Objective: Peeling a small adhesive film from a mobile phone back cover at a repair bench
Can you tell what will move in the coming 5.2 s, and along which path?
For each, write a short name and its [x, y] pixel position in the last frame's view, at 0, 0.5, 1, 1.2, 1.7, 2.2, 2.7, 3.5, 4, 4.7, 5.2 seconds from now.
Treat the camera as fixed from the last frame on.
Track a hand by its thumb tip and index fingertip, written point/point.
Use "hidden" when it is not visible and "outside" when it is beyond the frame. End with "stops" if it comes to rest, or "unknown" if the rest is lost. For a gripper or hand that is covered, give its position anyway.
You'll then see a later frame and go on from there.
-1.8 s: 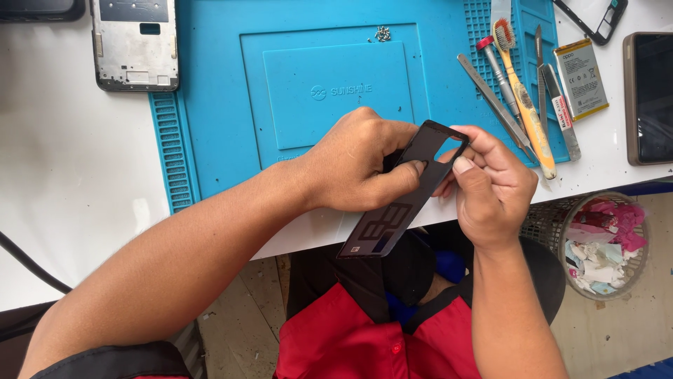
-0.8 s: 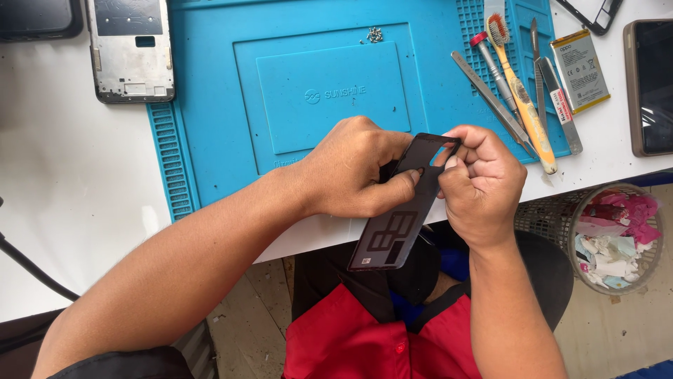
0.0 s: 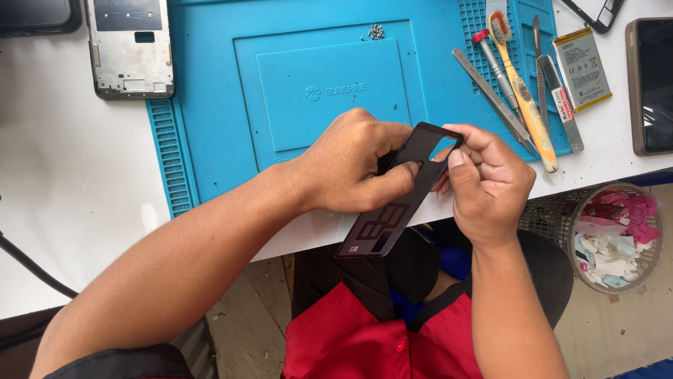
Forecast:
dark phone back cover: [400, 192] [400, 196] [400, 194] [400, 191] [398, 195] [400, 193] [400, 194] [400, 193] [397, 195] [385, 196] [391, 200]
left hand: [410, 166]/[410, 173] [415, 170]/[415, 172] [412, 169]/[399, 172] [412, 164]/[412, 174] [420, 169]/[411, 177] [415, 169]/[414, 174] [418, 169]/[409, 175] [411, 169]/[406, 173] [411, 172]/[406, 177] [398, 172]/[396, 175] [413, 176]/[387, 180]
right hand: [455, 147]/[448, 129] [455, 156]/[450, 144] [458, 149]/[446, 135] [460, 153]/[443, 128] [452, 151]/[445, 136] [461, 156]/[449, 135] [459, 151]/[448, 137] [467, 161]/[447, 134] [457, 150]/[447, 135] [444, 151]/[439, 131] [444, 148]/[435, 131]

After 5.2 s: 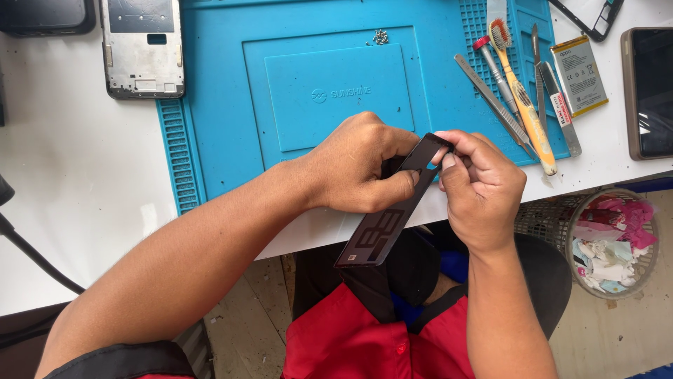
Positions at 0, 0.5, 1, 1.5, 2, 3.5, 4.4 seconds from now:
right hand: [447, 150]/[438, 133] [458, 154]/[444, 134] [455, 153]/[447, 134] [456, 155]/[447, 136] [443, 153]/[443, 133] [458, 152]/[447, 134] [454, 149]/[448, 144]

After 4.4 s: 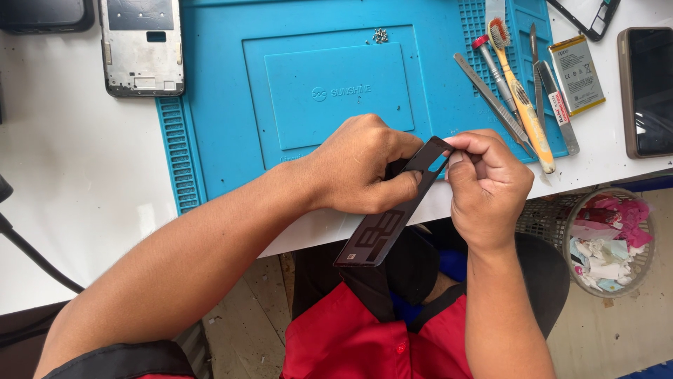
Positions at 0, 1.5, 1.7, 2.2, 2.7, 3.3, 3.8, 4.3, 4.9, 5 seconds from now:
dark phone back cover: [394, 202] [391, 206] [392, 207] [399, 191] [398, 193] [397, 196] [394, 203] [403, 185] stops
left hand: [419, 174]/[391, 179] [419, 182]/[390, 180] [420, 182]/[390, 181] [419, 164]/[395, 172] [417, 164]/[393, 173] [420, 170]/[389, 175] [417, 178]/[388, 179] [417, 155]/[396, 165] stops
right hand: [455, 148]/[449, 143] [453, 156]/[451, 149] [460, 154]/[457, 151] [469, 148]/[468, 138] [459, 146]/[459, 143] [458, 150]/[459, 150] [463, 157]/[455, 161] [482, 145]/[474, 148] [459, 153]/[458, 152] [459, 153]/[455, 153]

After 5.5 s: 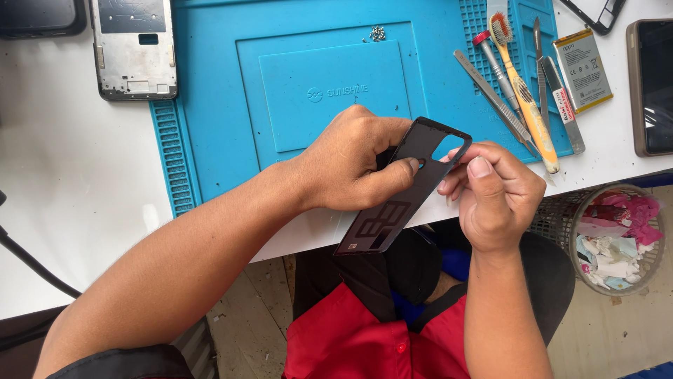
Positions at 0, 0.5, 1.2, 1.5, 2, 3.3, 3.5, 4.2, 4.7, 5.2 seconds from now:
dark phone back cover: [403, 187] [404, 192] [396, 195] [399, 184] [401, 186] [402, 197] [400, 204] [403, 192] stops
left hand: [415, 159]/[394, 169] [418, 164]/[393, 173] [419, 167]/[387, 174] [414, 154]/[389, 166] [417, 158]/[391, 168] [411, 173]/[388, 168] [417, 178]/[391, 174] [418, 166]/[394, 166] [415, 165]/[387, 164] [411, 164]/[389, 164]
right hand: [475, 159]/[457, 159] [454, 151]/[455, 157] [469, 158]/[458, 171] [480, 169]/[467, 186] [469, 146]/[457, 153] [460, 155]/[461, 157] [458, 156]/[447, 161] [463, 158]/[458, 161] [482, 172]/[465, 179] [405, 272]/[400, 275]

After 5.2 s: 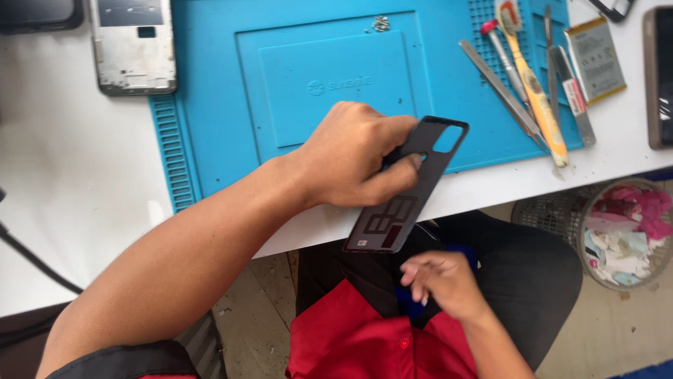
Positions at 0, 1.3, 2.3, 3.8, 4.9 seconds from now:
dark phone back cover: [405, 185] [396, 212] [423, 82] [396, 67] [392, 68]
left hand: [414, 157]/[391, 157] [429, 183]/[419, 189] [446, 138]/[454, 148] [431, 109]/[437, 121] [432, 106]/[420, 133]
right hand: [409, 267]/[403, 270] [528, 237]/[522, 221] [481, 179]/[484, 172] [451, 137]/[450, 149] [452, 151]/[444, 156]

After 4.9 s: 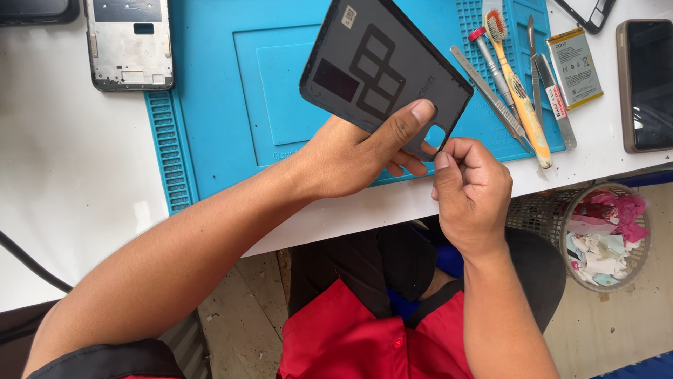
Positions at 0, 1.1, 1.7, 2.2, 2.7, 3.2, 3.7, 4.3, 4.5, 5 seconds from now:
dark phone back cover: [386, 73] [388, 76] [384, 74] [389, 78] [389, 77] [386, 76] [386, 77] [389, 82] stops
left hand: [425, 109]/[413, 135] [428, 113]/[421, 137] [423, 105]/[430, 123] [426, 115]/[434, 131] [427, 116]/[433, 131] [426, 116]/[439, 131] [426, 117]/[436, 133] [430, 120]/[434, 142] [428, 122]/[430, 149] [432, 127]/[437, 147]
right hand: [443, 153]/[435, 158] [442, 155]/[438, 167] [462, 150]/[443, 156] [456, 153]/[444, 158] [450, 163]/[446, 155] [457, 172]/[450, 171] [461, 160]/[454, 154] [445, 164]/[434, 164] [440, 165]/[436, 166] [450, 158]/[440, 174]

